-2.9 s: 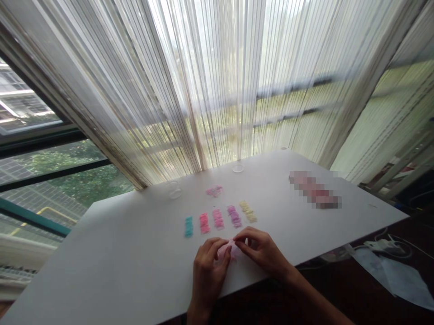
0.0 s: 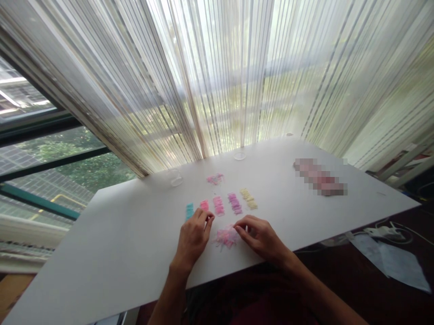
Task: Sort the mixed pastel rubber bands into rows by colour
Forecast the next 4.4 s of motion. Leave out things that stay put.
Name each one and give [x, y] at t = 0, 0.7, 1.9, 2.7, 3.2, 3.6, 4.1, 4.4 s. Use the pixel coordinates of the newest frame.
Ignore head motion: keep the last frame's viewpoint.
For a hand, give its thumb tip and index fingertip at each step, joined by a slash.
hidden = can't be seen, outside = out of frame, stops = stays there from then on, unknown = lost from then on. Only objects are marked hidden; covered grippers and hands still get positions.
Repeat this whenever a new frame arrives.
teal rubber band: hidden hidden hidden hidden [229, 229] [216, 227] [189, 223] [189, 225]
left hand: [211, 219]/[212, 220] [217, 215]/[219, 215] [215, 215]/[216, 215] [223, 235]/[227, 235] [226, 231]/[228, 228] [213, 229]/[215, 228] [187, 225]/[187, 224] [186, 229]/[186, 227]

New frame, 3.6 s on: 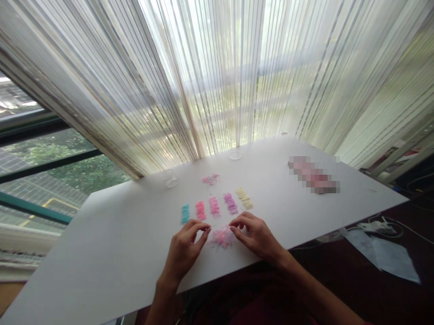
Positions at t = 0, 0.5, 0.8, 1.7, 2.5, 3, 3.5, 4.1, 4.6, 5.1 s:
teal rubber band: [211, 227] [185, 224] stops
left hand: [208, 230]/[211, 229] [183, 226]/[183, 225] [182, 230]/[182, 229] [183, 225]/[181, 227] [185, 224]/[183, 227] [180, 225]/[180, 225] [181, 225]/[180, 227] [214, 233]/[220, 225] [215, 233]/[220, 229] [216, 234]/[221, 229]
right hand: [233, 227]/[230, 228] [233, 227]/[231, 231] [233, 227]/[231, 231] [232, 227]/[231, 231] [232, 227]/[231, 231] [233, 225]/[230, 229] [234, 225]/[230, 229] [227, 245]/[222, 237] [227, 241]/[222, 236] [228, 239]/[223, 235]

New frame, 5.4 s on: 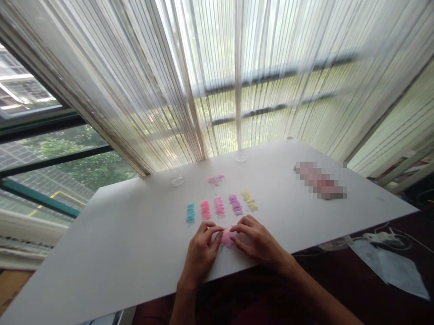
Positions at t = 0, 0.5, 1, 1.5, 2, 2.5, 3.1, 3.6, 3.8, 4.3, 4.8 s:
coral pink rubber band: hidden [226, 231] [227, 232] [226, 234] [205, 220] [205, 221] [206, 223] [206, 222] [206, 221] hidden hidden
left hand: [221, 234]/[225, 230] [221, 237]/[226, 233] [222, 238]/[226, 236] [223, 238]/[225, 237] [202, 223]/[203, 224] [202, 223]/[204, 222] [205, 226]/[208, 224] [203, 225]/[206, 223] [209, 230]/[212, 229] [223, 239]/[228, 235] [224, 235]/[227, 233]

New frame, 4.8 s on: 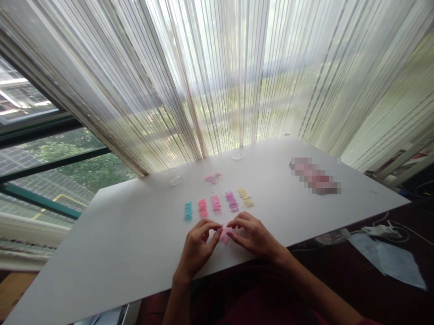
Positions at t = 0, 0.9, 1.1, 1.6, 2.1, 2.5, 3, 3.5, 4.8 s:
pink rubber band: [224, 227] [221, 231] [214, 222] [204, 218] [203, 219] [203, 218] [216, 213] [217, 213] hidden
left hand: [221, 231]/[223, 229] [217, 234]/[218, 234] [212, 226]/[213, 225] [201, 220]/[202, 219] [200, 221]/[202, 220] [199, 221]/[201, 219] [211, 214]/[213, 213] [212, 213]/[214, 211] [210, 231]/[214, 228]

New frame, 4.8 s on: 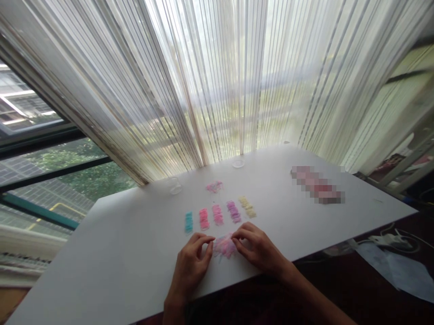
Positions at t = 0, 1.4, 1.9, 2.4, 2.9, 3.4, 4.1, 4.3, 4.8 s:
pale yellow rubber band: hidden [227, 241] [228, 240] [244, 227] [255, 217] stops
left hand: [212, 244]/[216, 240] [223, 246]/[227, 245] [222, 248]/[227, 246] [220, 247]/[222, 241] [220, 246]/[224, 243] [215, 242]/[218, 239] [210, 246]/[214, 239] [218, 243]/[222, 238] [233, 240]/[236, 234]
right hand: [234, 240]/[231, 243] [231, 242]/[229, 244] [232, 243]/[230, 244] [247, 228]/[245, 229] [261, 219]/[257, 217] [261, 223]/[253, 223] [261, 223]/[258, 225] [260, 225]/[259, 229] [242, 240]/[240, 243]

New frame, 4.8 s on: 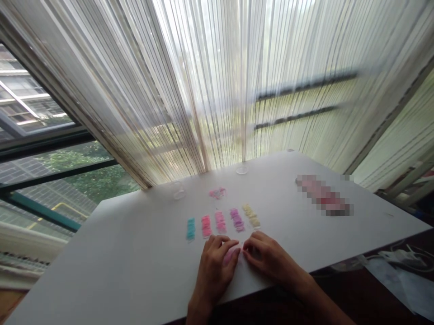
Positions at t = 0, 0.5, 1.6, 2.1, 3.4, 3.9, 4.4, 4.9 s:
light purple rubber band: [241, 246] [243, 246] [241, 247] [241, 247] [238, 237] [236, 239] [234, 235] [232, 239]
left hand: [236, 249]/[239, 243] [238, 250]/[242, 247] [236, 251]/[240, 248] [236, 254]/[239, 249] [219, 254]/[221, 250] [219, 254]/[221, 252] [217, 253]/[220, 247] [217, 253]/[220, 248]
right hand: [245, 250]/[244, 252] [247, 247]/[245, 250] [245, 248]/[244, 251] [246, 250]/[245, 252] [243, 243]/[237, 242] [241, 243]/[235, 245] [237, 240]/[234, 242] [234, 241]/[232, 246]

